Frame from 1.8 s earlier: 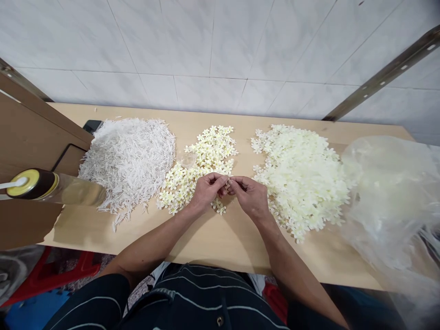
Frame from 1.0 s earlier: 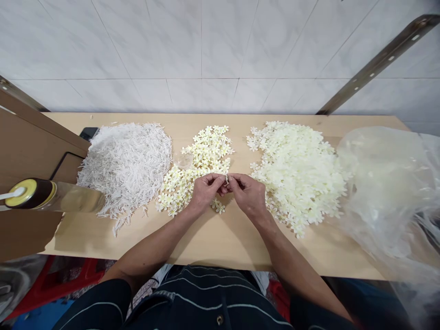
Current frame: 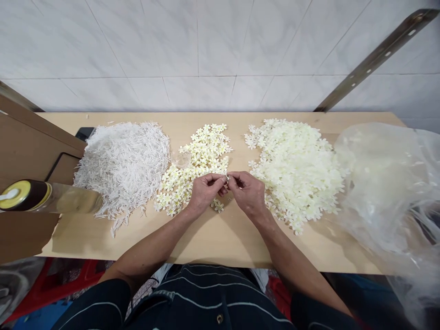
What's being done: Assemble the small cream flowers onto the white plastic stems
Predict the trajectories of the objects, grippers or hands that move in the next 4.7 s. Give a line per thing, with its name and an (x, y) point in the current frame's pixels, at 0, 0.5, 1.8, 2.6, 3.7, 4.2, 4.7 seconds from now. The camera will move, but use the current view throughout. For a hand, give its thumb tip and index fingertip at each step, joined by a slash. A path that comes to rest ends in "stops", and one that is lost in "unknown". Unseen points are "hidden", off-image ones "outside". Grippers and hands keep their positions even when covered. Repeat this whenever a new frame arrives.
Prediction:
right hand: (231, 177)/(227, 176) (228, 176)/(226, 176) (228, 176)/(226, 176) (230, 179)/(226, 179) (239, 177)/(239, 179) (289, 175)/(287, 174) (231, 179)/(231, 177)

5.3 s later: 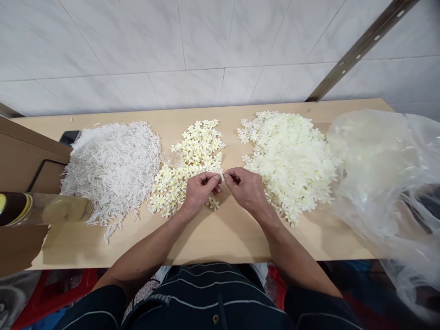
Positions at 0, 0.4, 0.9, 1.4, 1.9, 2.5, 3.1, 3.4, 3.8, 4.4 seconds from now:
right hand: (227, 175)/(224, 178) (230, 176)/(228, 178) (224, 176)/(221, 177) (226, 174)/(224, 174) (223, 176)/(220, 178) (225, 177)/(222, 179) (228, 178)/(226, 181) (230, 177)/(227, 178) (233, 173)/(232, 175) (297, 160)/(294, 157)

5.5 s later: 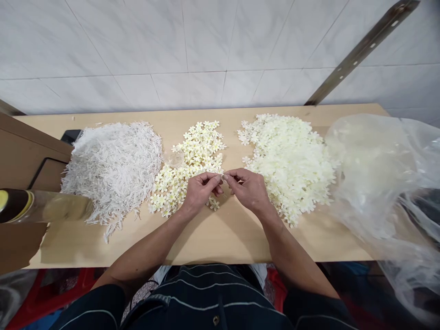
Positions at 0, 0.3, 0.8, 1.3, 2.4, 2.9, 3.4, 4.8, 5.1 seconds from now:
right hand: (226, 176)/(223, 177) (228, 176)/(223, 179) (224, 175)/(221, 176) (227, 176)/(223, 180) (227, 177)/(223, 179) (227, 177)/(223, 179) (227, 178)/(224, 181) (228, 176)/(226, 179) (234, 171)/(235, 176)

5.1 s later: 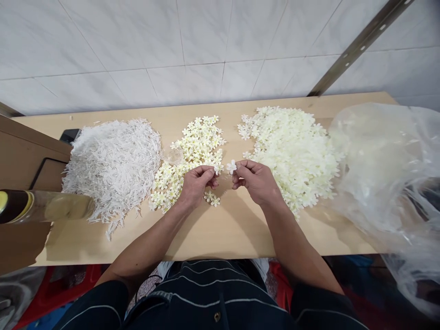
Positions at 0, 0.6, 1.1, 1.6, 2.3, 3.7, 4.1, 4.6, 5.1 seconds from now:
small stack of cream flowers: (218, 169) (220, 171) (222, 173) (222, 173) (219, 173) (220, 171) (222, 172) (223, 175) (226, 176)
left hand: (217, 170)/(216, 172) (219, 172)/(219, 175) (221, 175)/(222, 178) (221, 175)/(221, 177) (219, 174)/(219, 174) (219, 171)/(218, 175) (221, 173)/(221, 178) (223, 175)/(223, 176) (224, 175)/(225, 179)
right hand: (234, 167)/(234, 171) (250, 166)/(248, 167) (237, 170)/(235, 171) (228, 173)/(226, 177) (221, 176)/(223, 177) (238, 173)/(237, 174) (279, 166)/(276, 164) (222, 177)/(226, 178) (233, 176)/(231, 179)

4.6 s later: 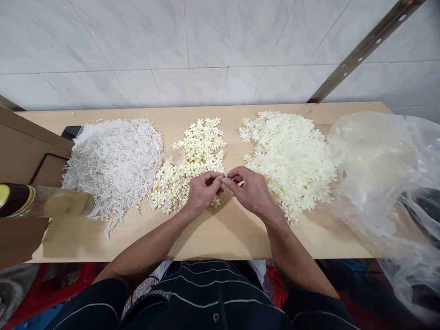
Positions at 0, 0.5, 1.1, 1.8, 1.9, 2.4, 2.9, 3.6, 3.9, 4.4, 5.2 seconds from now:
small clump of cream flowers: (215, 202) (215, 202) (215, 202) (215, 202) (215, 202) (215, 202) (215, 202) (212, 193) (209, 189) (210, 190) (213, 183)
left hand: (224, 176)/(224, 177) (226, 176)/(226, 180) (224, 175)/(225, 180) (229, 178)/(229, 183) (228, 178)/(228, 181) (226, 179)/(227, 181) (215, 170)/(216, 169) (212, 195)/(216, 190) (207, 192)/(211, 186) (212, 191)/(212, 188) (215, 185)/(213, 186)
right hand: (224, 178)/(227, 179) (234, 178)/(232, 180) (270, 167)/(269, 167) (232, 177)/(235, 181) (238, 175)/(243, 181) (279, 168)/(281, 177) (292, 165)/(289, 168) (235, 170)/(238, 176) (231, 170)/(234, 174) (191, 156)/(192, 157) (177, 163)/(181, 165)

